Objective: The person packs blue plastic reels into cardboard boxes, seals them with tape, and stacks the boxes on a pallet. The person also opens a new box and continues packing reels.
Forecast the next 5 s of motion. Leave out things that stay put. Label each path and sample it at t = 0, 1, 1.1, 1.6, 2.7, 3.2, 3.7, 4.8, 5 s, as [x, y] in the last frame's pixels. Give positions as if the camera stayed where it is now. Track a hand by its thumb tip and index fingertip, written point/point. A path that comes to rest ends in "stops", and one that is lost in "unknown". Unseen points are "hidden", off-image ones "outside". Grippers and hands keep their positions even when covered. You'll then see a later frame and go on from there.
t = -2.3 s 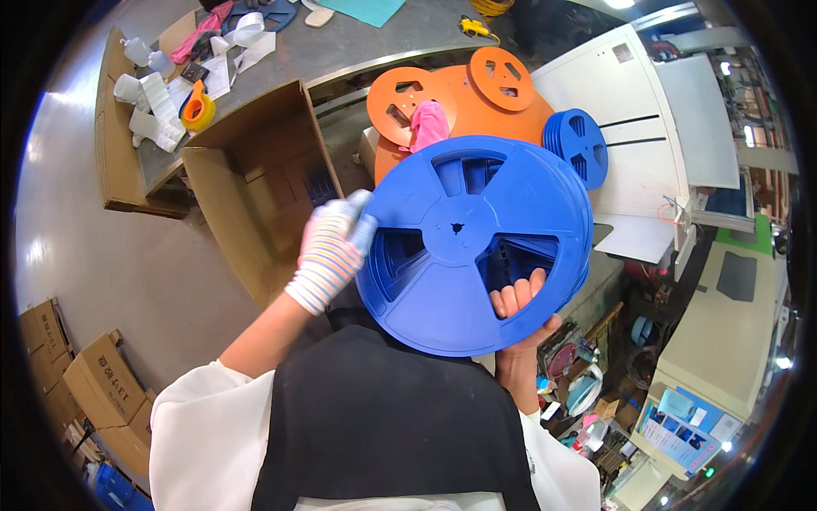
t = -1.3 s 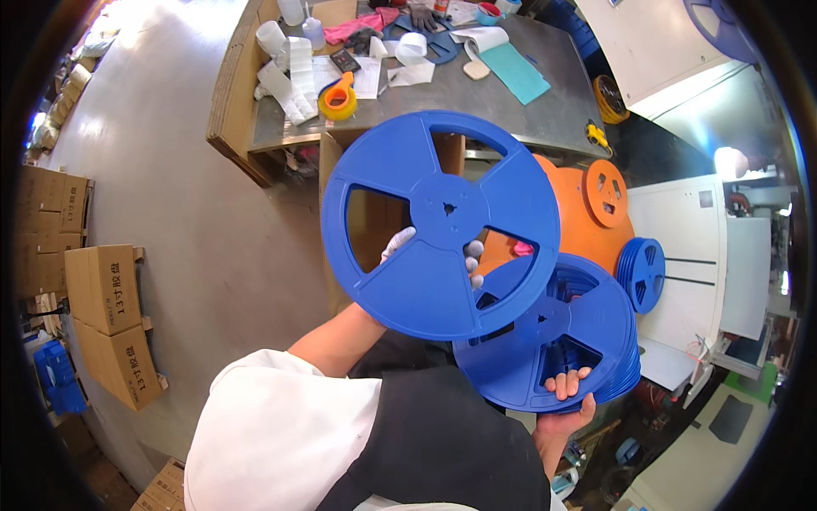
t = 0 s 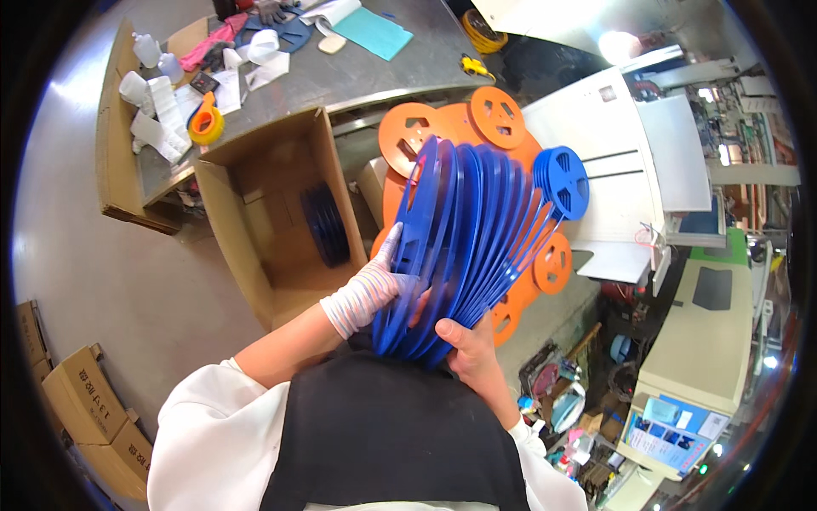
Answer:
stack of blue plastic reels: [485, 249] [491, 272] [491, 273] [516, 267] [502, 274] [478, 279] [471, 276] [487, 256] [484, 276]
bunch of blue plastic reels: [419, 245] [321, 211] [318, 211] [258, 221] [329, 229] [303, 222] [291, 249] stops
left hand: [423, 286]/[409, 233] [290, 229]/[351, 221] [287, 229]/[349, 222] [246, 249]/[296, 217] [312, 278]/[371, 248] [272, 238]/[328, 221] [296, 257]/[288, 245] [445, 290]/[419, 228] [375, 262]/[403, 242]
right hand: [438, 329]/[430, 289] [557, 336]/[544, 309] [562, 340]/[549, 314] [605, 355]/[588, 335] [520, 306]/[505, 286] [533, 308]/[519, 288] [546, 315]/[524, 301] [522, 329]/[491, 298] [518, 316]/[496, 292]

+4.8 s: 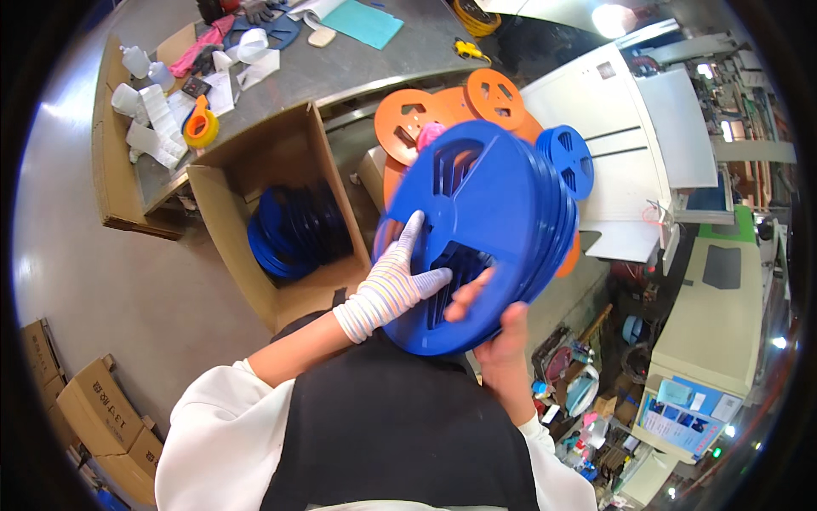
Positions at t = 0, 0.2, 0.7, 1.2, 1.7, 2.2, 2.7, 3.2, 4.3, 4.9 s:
stack of blue plastic reels: [479, 236] [479, 258] [501, 277] [498, 259] [517, 248] [513, 242] [524, 227] [516, 270] [522, 237] [517, 227]
bunch of blue plastic reels: hidden [340, 205] [289, 204] [273, 197] [259, 197] [271, 199] [434, 219] [295, 209] [251, 208] [325, 213]
left hand: [441, 274]/[412, 213] [363, 248]/[393, 226] [296, 222]/[372, 214] [260, 214]/[326, 200] [217, 235]/[271, 210] [288, 226]/[312, 205] [431, 261]/[421, 210] [307, 252]/[362, 235] [226, 249]/[280, 207] [354, 255]/[359, 223]
right hand: [518, 311]/[486, 280] [514, 298]/[492, 274] [547, 294]/[528, 275] [571, 318]/[561, 292] [600, 345]/[588, 308] [603, 328]/[593, 293] [512, 304]/[497, 257] [542, 287]/[532, 263] [602, 329]/[597, 297] [600, 323]/[587, 280]

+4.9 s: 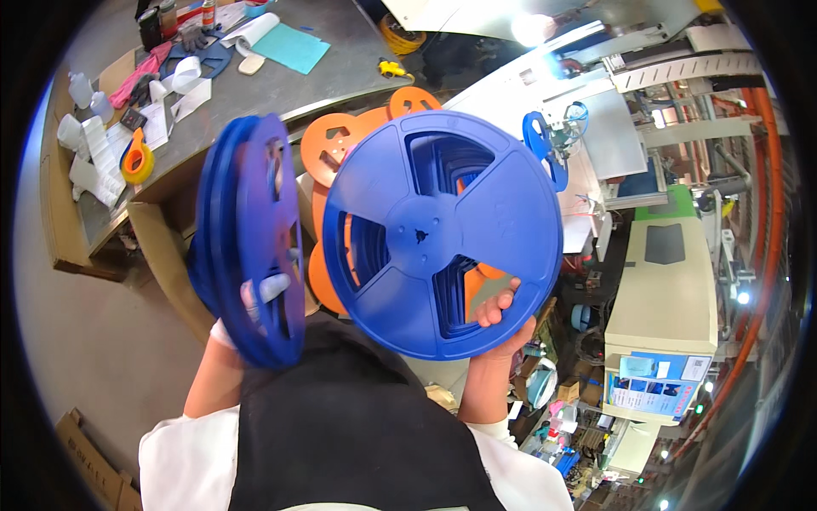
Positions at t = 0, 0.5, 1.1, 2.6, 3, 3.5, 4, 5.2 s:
stack of blue plastic reels: [437, 235] [422, 221] [431, 283] [436, 255] [428, 230] [409, 228] [459, 256] [483, 263]
bunch of blue plastic reels: [251, 240] [310, 235] [268, 230] [231, 266] [223, 267] stops
bunch of blue plastic reels: hidden hidden hidden hidden hidden hidden [272, 230] [289, 226]
left hand: [284, 278]/[287, 248] [332, 261]/[352, 238] [218, 265]/[272, 241] [204, 254]/[205, 251] [228, 224]/[235, 213] [386, 276]/[348, 216] [250, 277]/[315, 241] [268, 267]/[335, 238]
right hand: [531, 313]/[511, 276] [426, 309]/[417, 256] [485, 282]/[469, 266] [527, 307]/[511, 283] [522, 289]/[511, 265] [507, 300]/[467, 265] [508, 290]/[487, 267] [544, 303]/[522, 276]

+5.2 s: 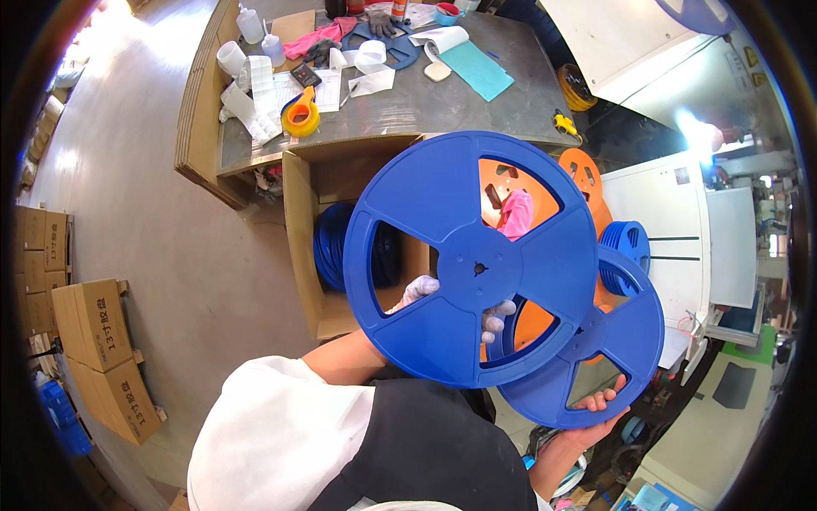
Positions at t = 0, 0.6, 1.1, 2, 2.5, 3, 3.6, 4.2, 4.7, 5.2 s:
stack of blue plastic reels: [597, 351] [595, 337] [592, 332] [593, 347] [593, 389] [588, 403] [550, 373] [550, 366] [547, 365] [543, 357]
bunch of blue plastic reels: [472, 261] [458, 234] [406, 215] [433, 251] [488, 301] [419, 280] [360, 262] [419, 247] [426, 256] [413, 254]
left hand: [440, 289]/[505, 287] [412, 261]/[476, 262] [380, 240]/[430, 228] [412, 271]/[459, 272] [463, 323]/[509, 336] unknown
right hand: [627, 408]/[622, 376] [628, 420]/[628, 390] [626, 411]/[629, 389] [627, 420]/[630, 393] [612, 423]/[606, 401] [607, 426]/[600, 405] [604, 408]/[595, 389] [607, 401]/[597, 382] [608, 400]/[598, 380] [606, 394]/[594, 373]

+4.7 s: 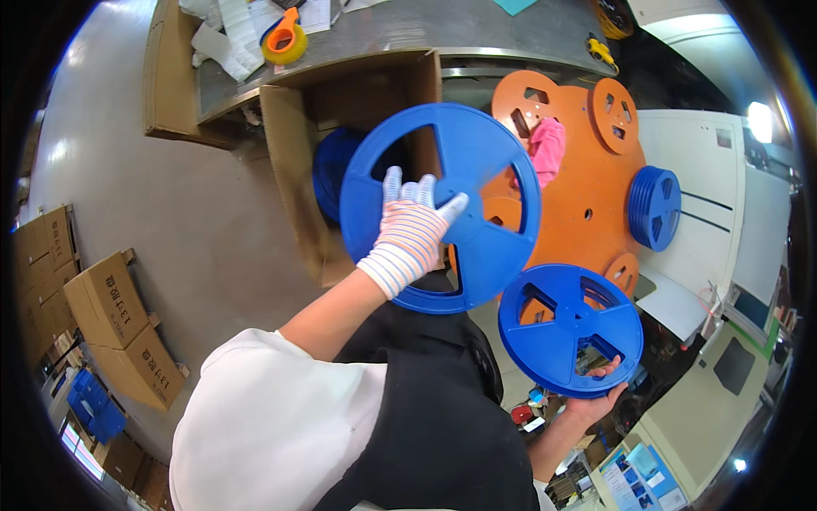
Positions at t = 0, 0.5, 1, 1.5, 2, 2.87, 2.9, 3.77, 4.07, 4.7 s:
stack of blue plastic reels: [571, 330] [569, 322] [570, 299] [552, 291] [545, 305] [554, 299] [558, 296] [604, 312] [597, 341] [596, 299]
bunch of blue plastic reels: [442, 207] [425, 201] [391, 174] [360, 204] stops
blue plastic reel: hidden hidden hidden hidden hidden hidden hidden [470, 227] [473, 238] [451, 205]
left hand: [429, 235]/[457, 197] [403, 226]/[410, 180] [360, 186]/[364, 192] [501, 267]/[469, 179] [488, 236]/[476, 195] [466, 209]/[470, 175] [457, 202]/[462, 169] [487, 289]/[513, 244] [423, 270]/[509, 273] [395, 225]/[486, 230]
right hand: [627, 381]/[620, 356] [627, 377]/[619, 351] [631, 379]/[619, 345] [622, 391]/[613, 364] [613, 397]/[602, 370] [624, 391]/[616, 362] [627, 389]/[621, 359] [597, 413]/[602, 338] [625, 385]/[613, 346] [632, 389]/[624, 357]

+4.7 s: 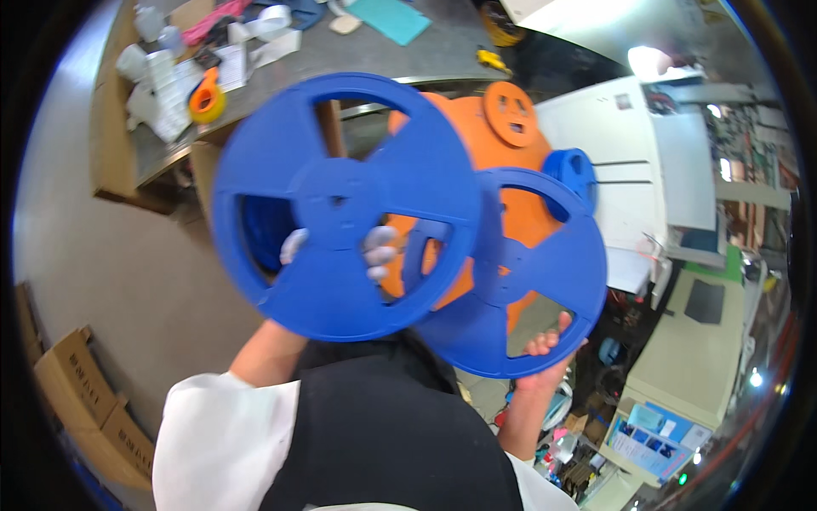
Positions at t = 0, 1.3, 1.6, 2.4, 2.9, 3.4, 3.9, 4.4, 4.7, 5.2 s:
stack of blue plastic reels: [517, 271] [503, 242] [488, 216] [389, 213] [371, 213] [375, 243] [371, 251] [365, 253] stops
blue plastic reel: [345, 206] [325, 205] [399, 210] hidden hidden hidden hidden hidden hidden hidden
left hand: [303, 230]/[380, 222] [346, 242]/[356, 209] [405, 245]/[418, 231] [356, 233]/[414, 232] [328, 239]/[394, 238] [333, 279]/[397, 281] [342, 287]/[403, 286] [336, 289]/[394, 284] [330, 301]/[381, 273] [335, 277]/[390, 275]
right hand: [583, 340]/[564, 314] [595, 322]/[566, 288] [497, 322]/[487, 267] [526, 306]/[534, 277] [504, 288]/[528, 253] [501, 212]/[509, 240] [448, 230]/[494, 195] [382, 306]/[386, 252] [388, 314]/[388, 268] [383, 383]/[367, 343]

